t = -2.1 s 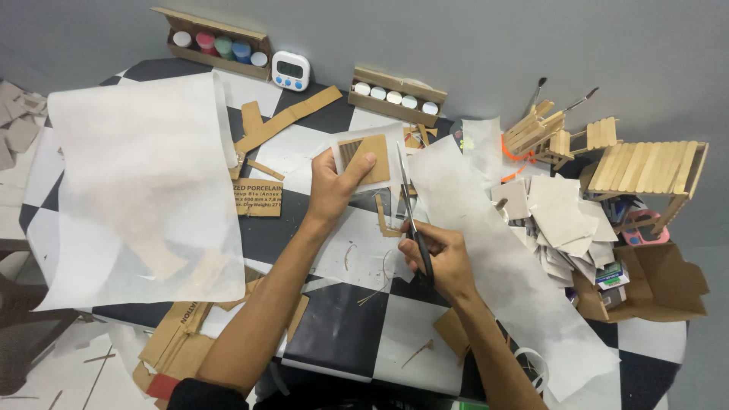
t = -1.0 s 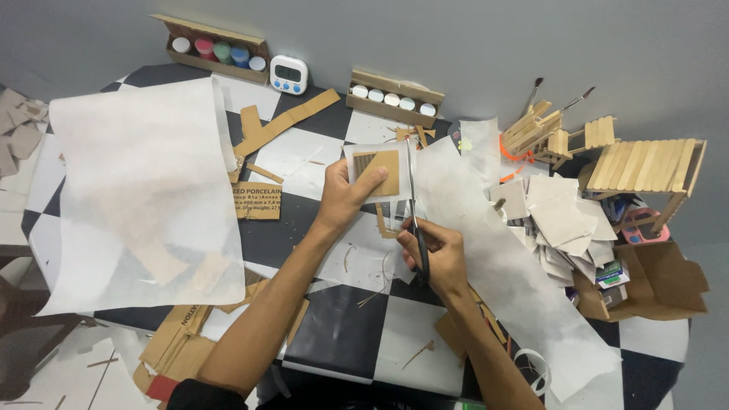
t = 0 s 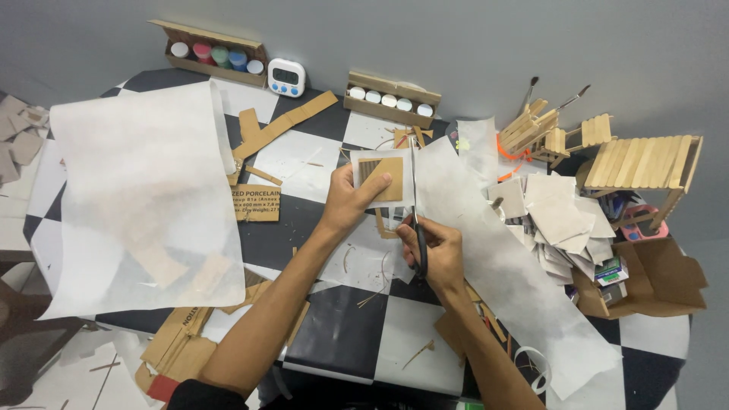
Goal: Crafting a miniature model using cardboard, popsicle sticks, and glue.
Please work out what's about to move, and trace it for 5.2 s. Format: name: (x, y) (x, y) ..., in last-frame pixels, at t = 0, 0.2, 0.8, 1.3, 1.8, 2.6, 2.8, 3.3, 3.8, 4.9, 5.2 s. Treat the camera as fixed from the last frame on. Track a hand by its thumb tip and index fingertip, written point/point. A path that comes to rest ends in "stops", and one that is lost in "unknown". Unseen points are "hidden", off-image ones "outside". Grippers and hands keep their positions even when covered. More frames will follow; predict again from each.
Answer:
black-handled scissors: (416, 219) (416, 217) (474, 180) (425, 184) (393, 214) (383, 220) stops
small brown cardboard square: (382, 179) (381, 179) (399, 211) (389, 211) (323, 130) (359, 150) (360, 151) (316, 133) (392, 173) (404, 183) (402, 186)
small translucent paper square: (382, 179) (381, 179) (397, 212) (389, 211) (324, 130) (360, 152) (361, 153) (317, 133) (392, 174) (404, 182) (402, 185)
long translucent paper strip: (513, 268) (513, 268) (513, 268) (513, 268) (513, 268) (509, 264) (499, 263) (415, 275) (391, 250) stops
left hand: (396, 172)/(385, 179) (397, 172)/(384, 180) (408, 217)/(403, 211) (398, 219)/(398, 204) (315, 126)/(315, 122) (351, 145)/(347, 138) (353, 145)/(349, 139) (305, 130)/(305, 125) (384, 168)/(379, 153) (313, 139)/(295, 104) (409, 181)/(398, 169)
right hand: (396, 225)/(397, 228) (395, 224)/(397, 228) (422, 204)/(447, 185) (399, 215)/(412, 188) (389, 248)/(397, 224) (467, 221)/(475, 215) (510, 255)/(524, 236) (396, 234)/(384, 227) (402, 173)/(401, 177) (416, 185)/(416, 183) (409, 186)/(408, 186)

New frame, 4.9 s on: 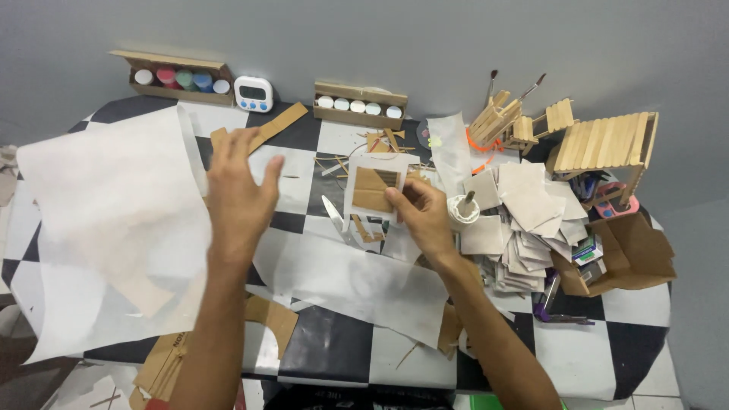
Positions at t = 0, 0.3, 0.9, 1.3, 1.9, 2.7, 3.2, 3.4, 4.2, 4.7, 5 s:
black-handled scissors: (335, 215) (335, 215) (335, 215) (335, 215) (352, 232) (407, 203) (394, 190) (393, 189) (370, 211) stops
small brown cardboard square: (376, 189) (374, 192) (376, 194) (335, 171) (328, 169) (322, 172) (325, 172) (322, 171) (328, 180) stops
small translucent paper square: (376, 188) (374, 191) (376, 193) (336, 171) (330, 170) (325, 171) (327, 170) (324, 169) (330, 179) stops
left hand: (279, 157)/(257, 125) (379, 186)/(369, 176) (375, 189)/(373, 186) (331, 159)/(330, 154) (322, 163)/(309, 153) (321, 162)/(316, 155) (318, 163)/(314, 155) (314, 162)/(310, 155) (326, 169)/(321, 159) stops
right hand: (387, 190)/(388, 187) (381, 191)/(381, 191) (383, 196)/(383, 196) (355, 222)/(354, 221) (347, 245)/(361, 245) (398, 200)/(398, 204) (408, 203)/(381, 189) (392, 219)/(377, 191) (360, 245)/(365, 207) (359, 241)/(364, 208) (356, 239)/(362, 208)

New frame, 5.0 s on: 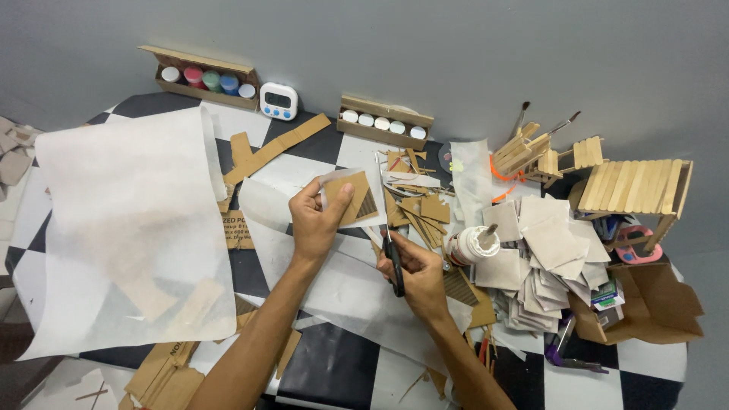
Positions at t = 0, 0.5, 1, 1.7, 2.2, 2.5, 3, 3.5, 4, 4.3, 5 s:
black-handled scissors: (387, 231) (389, 231) (407, 227) (457, 213) (458, 206) (444, 210) (451, 212) (433, 218) (416, 247) stops
small brown cardboard square: (352, 198) (352, 198) (351, 196) (383, 217) (384, 219) (393, 233) (393, 220) (374, 193) stops
small translucent paper square: (353, 197) (353, 197) (353, 196) (386, 218) (386, 221) (393, 234) (392, 223) (375, 195) stops
left hand: (351, 186)/(346, 174) (352, 185)/(346, 173) (348, 185)/(344, 172) (386, 209)/(374, 214) (393, 212)/(380, 212) (403, 230)/(395, 217) (398, 225)/(391, 204) (386, 195)/(381, 194) (391, 190)/(388, 190) stops
right hand: (374, 261)/(382, 228) (375, 258)/(383, 229) (391, 246)/(394, 224) (417, 230)/(437, 212) (412, 228)/(441, 205) (399, 232)/(425, 204) (409, 228)/(432, 206) (402, 254)/(422, 211) (402, 283)/(405, 249) stops

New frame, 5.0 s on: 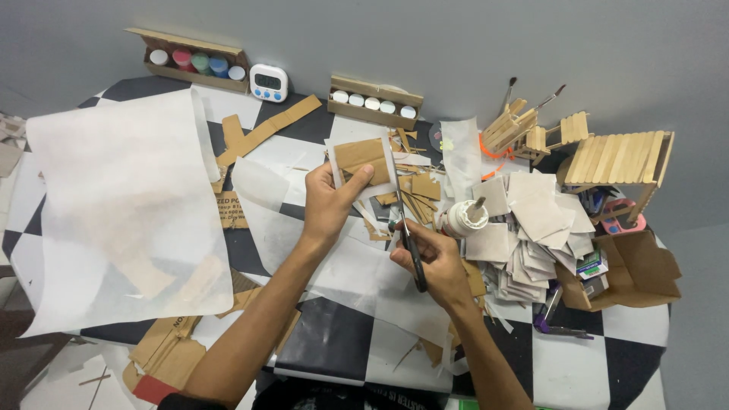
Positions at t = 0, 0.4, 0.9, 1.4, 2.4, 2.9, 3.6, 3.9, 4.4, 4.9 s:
black-handled scissors: (403, 221) (402, 221) (424, 206) (428, 203) (421, 214) (426, 197) (405, 227) (386, 244) (402, 250) (402, 250)
small brown cardboard square: (362, 164) (359, 165) (364, 172) (380, 189) (367, 188) (379, 234) (349, 199) (350, 202) (355, 174) (438, 202)
small translucent paper square: (362, 166) (359, 167) (364, 173) (380, 191) (367, 188) (376, 231) (356, 201) (346, 194) (346, 171) (351, 169)
left hand: (376, 164)/(372, 161) (371, 166)/(369, 164) (377, 172)/(374, 169) (396, 191)/(390, 193) (364, 188)/(360, 177) (377, 225)/(381, 220) (344, 191)/(340, 171) (344, 193)/(339, 194) (349, 178)/(350, 174) (470, 241)/(440, 195)
right hand: (390, 251)/(394, 226) (389, 251)/(392, 228) (402, 234)/(412, 214) (407, 224)/(416, 205) (399, 234)/(411, 207) (396, 225)/(418, 192) (389, 254)/(408, 225) (381, 274)/(399, 252) (407, 234)/(411, 236) (480, 200)/(482, 194)

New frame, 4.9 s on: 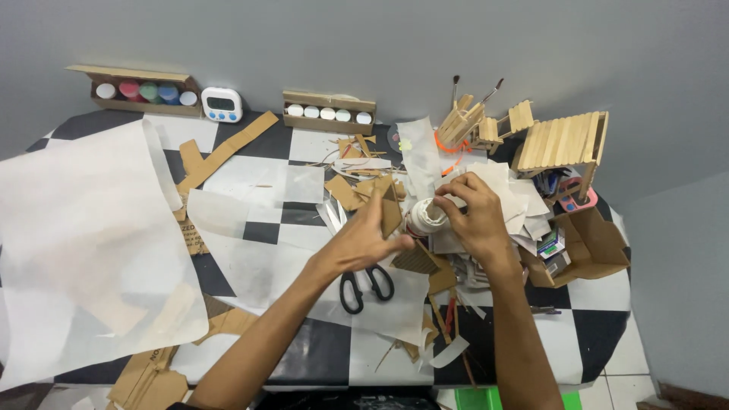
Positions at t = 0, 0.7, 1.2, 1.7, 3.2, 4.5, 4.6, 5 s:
small brown cardboard square: (390, 207) (404, 240) (392, 240) (391, 238) (366, 188) (350, 186) (347, 184) (341, 188)
white glue bottle: (423, 219) (423, 207) (413, 204) (412, 203) (411, 219) stops
glue-coated applicator stick: (437, 204) (437, 216) (443, 217) (450, 217) (481, 203) (416, 198) (417, 197) (394, 203)
left hand: (419, 242)/(394, 199) (435, 228)/(413, 217) (423, 223)/(397, 220) (427, 221)/(399, 216) (373, 220)/(366, 170) (336, 198)/(337, 177) (334, 204)/(337, 174) (330, 189)/(326, 183)
right hand: (434, 198)/(436, 192) (433, 217)/(434, 216) (465, 217)/(464, 217) (472, 216)/(477, 216) (534, 213)/(530, 209) (455, 191)/(454, 190) (454, 190)/(454, 190) (425, 191)/(427, 189)

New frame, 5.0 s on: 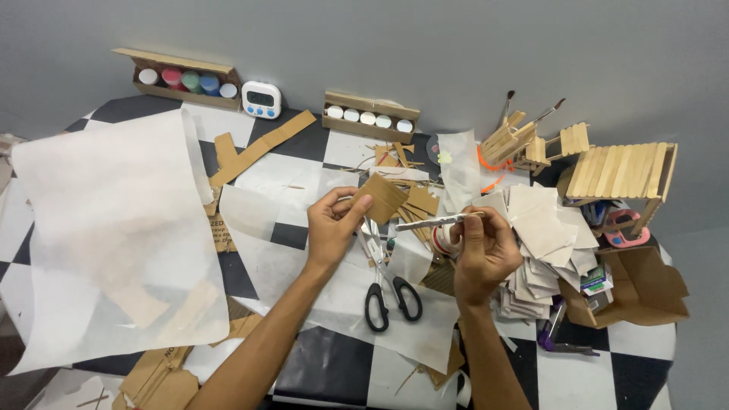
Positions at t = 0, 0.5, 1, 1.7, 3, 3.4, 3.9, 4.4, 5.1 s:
small brown cardboard square: (380, 198) (383, 201) (384, 203) (384, 203) (363, 194) (363, 197) (371, 204) (380, 208) (374, 206)
glue-coated applicator stick: (437, 221) (421, 225) (426, 220) (431, 219) (455, 221) (444, 225) stops
left hand: (369, 198)/(365, 191) (369, 201)/(365, 191) (370, 203)/(366, 193) (371, 203)/(367, 192) (343, 190)/(357, 208) (347, 194)/(358, 212) (356, 200)/(364, 218) (371, 209)/(367, 217) (360, 201)/(360, 217)
right hand: (473, 213)/(475, 210) (446, 217)/(449, 212) (457, 214)/(456, 210) (464, 213)/(464, 210) (500, 224)/(496, 221) (480, 224)/(481, 221) (478, 221)/(479, 219) (471, 228)/(472, 223) (472, 231)/(478, 227)

